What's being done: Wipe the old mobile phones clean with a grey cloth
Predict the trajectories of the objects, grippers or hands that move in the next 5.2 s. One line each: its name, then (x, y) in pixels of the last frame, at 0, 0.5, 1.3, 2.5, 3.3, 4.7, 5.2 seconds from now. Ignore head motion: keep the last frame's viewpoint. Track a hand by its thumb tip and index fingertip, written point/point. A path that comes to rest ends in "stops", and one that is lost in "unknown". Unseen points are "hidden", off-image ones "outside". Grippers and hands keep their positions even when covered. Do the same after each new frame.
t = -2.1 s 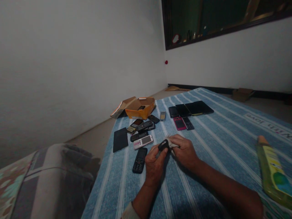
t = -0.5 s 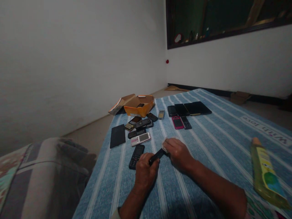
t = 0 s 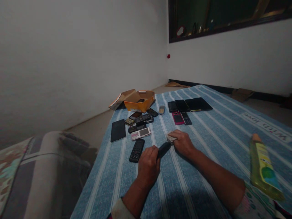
black mobile phone: (163, 150) (164, 156) (161, 158) (160, 160) stops
grey cloth: (171, 139) (173, 139) (167, 146) (162, 152) (160, 157) (163, 151) (158, 158)
left hand: (156, 156)/(160, 151) (164, 165)/(162, 152) (162, 166)/(159, 159) (162, 165)/(159, 159) (162, 165)/(159, 159) (162, 167)/(157, 160) (161, 164)/(159, 157)
right hand: (175, 139)/(167, 139) (177, 140)/(168, 138) (167, 151)/(162, 152) (163, 155)/(161, 156) (167, 162)/(162, 159) (164, 153)/(162, 156) (161, 158)/(159, 162)

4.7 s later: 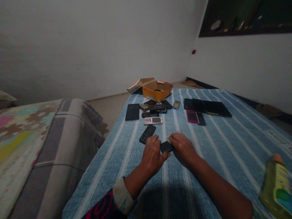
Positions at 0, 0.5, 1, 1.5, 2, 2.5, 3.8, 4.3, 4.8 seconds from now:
black mobile phone: (167, 147) (165, 147) (165, 147) (166, 146) (174, 139) (168, 140) (171, 138) stops
grey cloth: (170, 140) (165, 145) (166, 144) (170, 145) (187, 136) (171, 136) (177, 133) stops
left hand: (166, 154)/(163, 147) (165, 151)/(165, 145) (166, 152)/(166, 145) (167, 152)/(166, 143) (168, 144)/(166, 146) (167, 140)/(168, 141) stops
right hand: (171, 142)/(168, 144) (168, 145)/(165, 148) (171, 145)/(167, 147) (173, 147)/(169, 146) (193, 138)/(182, 133) (173, 139)/(168, 136) (177, 135)/(173, 133) (177, 134)/(172, 133) (182, 134)/(174, 130)

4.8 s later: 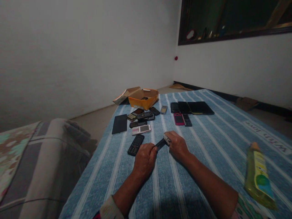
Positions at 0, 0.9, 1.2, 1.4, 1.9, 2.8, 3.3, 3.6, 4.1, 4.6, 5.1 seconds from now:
black mobile phone: (161, 144) (164, 138) (165, 137) (165, 137) (163, 136) (161, 136) (164, 137) (164, 138) (165, 140) (169, 138) (162, 139)
grey cloth: (167, 139) (167, 138) (169, 137) (173, 134) (169, 140) (168, 146) (171, 140) (167, 139) (167, 140) (179, 138) (165, 139)
left hand: (155, 148)/(157, 149) (163, 139)/(164, 144) (165, 139)/(165, 144) (164, 136)/(165, 142) (161, 133)/(163, 138) (158, 131)/(161, 137) (160, 137)/(161, 132) (162, 139)/(164, 137) (163, 139)/(165, 140) (163, 140)/(165, 141) (163, 141)/(166, 143)
right hand: (171, 140)/(163, 137) (170, 140)/(163, 136) (174, 137)/(166, 133) (177, 135)/(170, 129) (172, 142)/(164, 138) (163, 143)/(162, 140) (176, 139)/(170, 139) (169, 140)/(166, 139) (171, 140)/(166, 139) (183, 138)/(174, 132) (166, 144)/(160, 136)

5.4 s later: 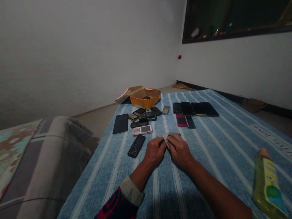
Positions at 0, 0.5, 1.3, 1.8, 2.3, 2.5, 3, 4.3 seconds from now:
grey cloth: (167, 139) (177, 134) (174, 134) (166, 139) (165, 139) (165, 138) (175, 133) hidden
right hand: (169, 142)/(163, 142) (180, 137)/(174, 136) (178, 137)/(171, 136) (169, 143)/(162, 144) (170, 144)/(162, 143) (170, 144)/(162, 143) (177, 136)/(172, 137) unknown

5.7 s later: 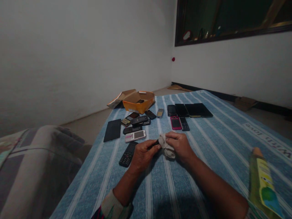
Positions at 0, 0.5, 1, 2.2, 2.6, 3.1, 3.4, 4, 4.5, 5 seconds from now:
black mobile phone: (156, 144) (155, 141) (157, 140) (160, 147) (161, 147) (164, 145) (163, 145) (158, 147) (157, 142) (154, 144)
grey cloth: (167, 148) (164, 152) (168, 148) (166, 143) (167, 143) (175, 144) (176, 147) (162, 146) (165, 145) (157, 137)
left hand: (160, 147)/(162, 144) (156, 142)/(157, 138) (158, 143)/(159, 139) (158, 149)/(159, 150) (158, 150)/(160, 150) (157, 150)/(158, 149) (157, 149)/(158, 149) (161, 148)/(163, 148) (157, 145)/(159, 143) (157, 145)/(160, 145)
right hand: (166, 141)/(162, 140) (161, 146)/(156, 141) (164, 143)/(162, 142) (168, 145)/(164, 146) (170, 144)/(166, 145) (177, 140)/(171, 139) (173, 143)/(169, 139) (167, 144)/(163, 150) (165, 141)/(161, 144) (162, 144)/(154, 142)

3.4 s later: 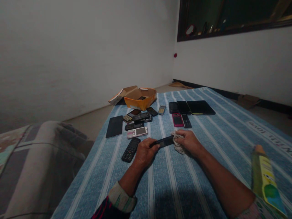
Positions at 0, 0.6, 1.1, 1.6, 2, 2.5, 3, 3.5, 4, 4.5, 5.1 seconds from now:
black mobile phone: (165, 142) (160, 144) (159, 138) (155, 140) (158, 137) (158, 136) (162, 141) (158, 145) (176, 139) (165, 143) (168, 142)
grey cloth: (178, 144) (164, 142) (166, 141) (159, 133) (166, 146) (167, 149) (167, 140) (161, 141) (159, 142) (174, 137) (179, 137)
left hand: (158, 145)/(159, 145) (163, 144)/(165, 144) (159, 141)/(161, 139) (159, 141)/(161, 141) (158, 140)/(159, 137) (159, 140)/(160, 137) (161, 145)/(162, 145) (160, 148)/(158, 152) stops
right hand: (175, 139)/(171, 136) (169, 140)/(165, 146) (167, 138)/(163, 140) (164, 141)/(156, 138) (165, 140)/(160, 138) (163, 141)/(160, 140) (173, 140)/(169, 143) (164, 146)/(161, 146) (163, 147)/(158, 143) (176, 139)/(173, 140) (182, 137)/(176, 138)

